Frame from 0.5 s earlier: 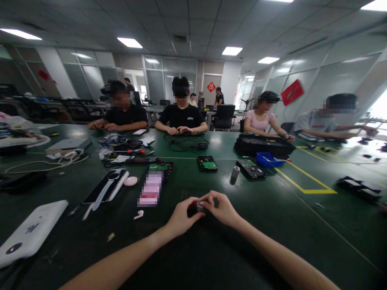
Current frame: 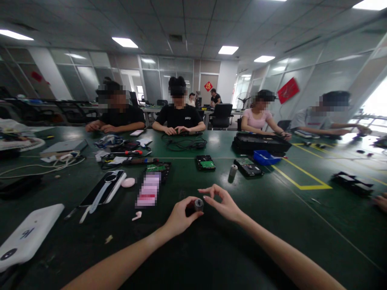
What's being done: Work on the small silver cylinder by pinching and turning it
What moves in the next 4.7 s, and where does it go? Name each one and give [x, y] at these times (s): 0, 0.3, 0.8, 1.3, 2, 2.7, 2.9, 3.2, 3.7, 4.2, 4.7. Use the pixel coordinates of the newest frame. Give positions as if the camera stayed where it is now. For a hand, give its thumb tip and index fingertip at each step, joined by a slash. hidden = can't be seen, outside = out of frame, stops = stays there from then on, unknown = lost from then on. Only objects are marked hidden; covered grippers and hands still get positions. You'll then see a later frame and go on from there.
right hand: [206, 197]/[214, 199] [203, 200]/[213, 201] [224, 194]/[236, 193] [211, 196]/[223, 197] [201, 198]/[213, 201] [210, 191]/[223, 192] [214, 193]/[224, 193] [200, 203]/[210, 204] [225, 193]/[233, 196] [225, 196]/[233, 200] [199, 202]/[205, 207]

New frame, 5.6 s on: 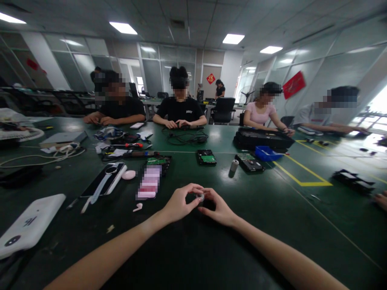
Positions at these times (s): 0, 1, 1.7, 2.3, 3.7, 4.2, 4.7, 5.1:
left hand: [200, 198]/[204, 189] [176, 189]/[178, 186] [199, 195]/[201, 195] [204, 210]/[199, 184] [204, 210]/[199, 189] stops
right hand: [200, 209]/[199, 192] [199, 208]/[198, 195] [199, 208]/[199, 197] [208, 203]/[206, 187] [226, 188]/[231, 192] [217, 189]/[227, 195] [201, 195]/[209, 201] [202, 199]/[210, 201]

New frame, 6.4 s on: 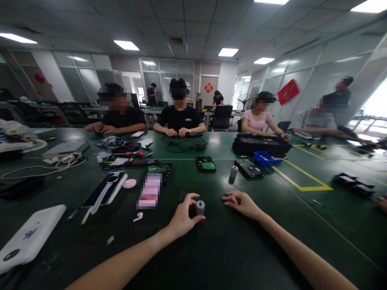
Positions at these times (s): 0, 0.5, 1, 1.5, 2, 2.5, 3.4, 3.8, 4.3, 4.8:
left hand: [204, 218]/[200, 197] [204, 219]/[200, 198] [204, 218]/[200, 198] [205, 219]/[200, 198] [205, 219]/[201, 199] [205, 218]/[201, 200] [196, 215]/[201, 198] [198, 203]/[198, 198] [185, 194]/[185, 186] [177, 196]/[179, 190]
right hand: [227, 204]/[238, 205] [199, 204]/[212, 207] [201, 204]/[213, 206] [230, 197]/[240, 194] [215, 196]/[227, 196] [201, 203]/[214, 207] [200, 220]/[198, 201] stops

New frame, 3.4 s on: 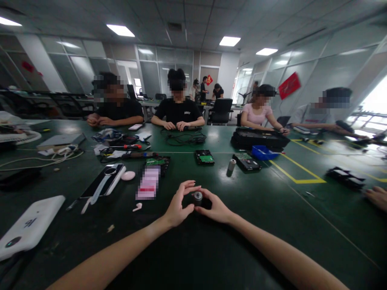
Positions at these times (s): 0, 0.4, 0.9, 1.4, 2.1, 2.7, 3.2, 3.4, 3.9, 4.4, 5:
left hand: [194, 205]/[199, 189] [195, 193]/[196, 189] [183, 185]/[183, 177] [175, 187]/[177, 182] [199, 194]/[202, 189] [199, 193]/[197, 185] [200, 193]/[196, 181] [197, 198]/[192, 180] [201, 205]/[194, 186] [201, 206]/[193, 188] [201, 205]/[198, 189]
right hand: [198, 209]/[195, 192] [196, 207]/[194, 195] [197, 207]/[194, 194] [197, 207]/[194, 194] [196, 207]/[195, 195] [197, 207]/[194, 194] [197, 207]/[194, 194] [202, 205]/[199, 187] [210, 190]/[210, 185] [215, 184]/[222, 186] [210, 187]/[221, 193]

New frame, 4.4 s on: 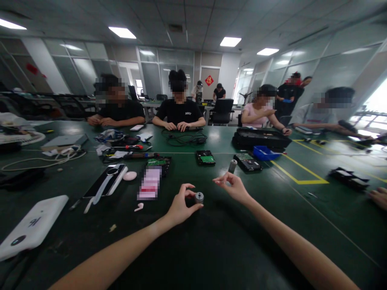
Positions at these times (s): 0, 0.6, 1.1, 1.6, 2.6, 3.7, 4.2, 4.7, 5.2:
right hand: [216, 184]/[223, 187] [210, 188]/[222, 193] [200, 195]/[210, 199] [199, 197]/[211, 199] [214, 191]/[227, 195] [204, 188]/[212, 193] [204, 190]/[215, 193] [226, 196]/[234, 198] [203, 194]/[213, 197]

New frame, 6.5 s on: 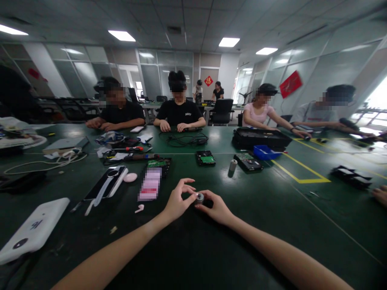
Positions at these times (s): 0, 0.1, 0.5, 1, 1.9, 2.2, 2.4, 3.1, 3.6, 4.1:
left hand: [197, 195]/[197, 192] [198, 195]/[197, 187] [188, 183]/[182, 181] [186, 189]/[179, 190] [202, 207]/[194, 187] stops
right hand: [197, 207]/[197, 196] [197, 208]/[197, 196] [197, 207]/[196, 196] [198, 207]/[196, 195] [207, 205]/[203, 189] [209, 194]/[209, 188] [200, 197]/[201, 192] [229, 196]/[238, 199] [202, 195]/[210, 201] [200, 195]/[210, 200]

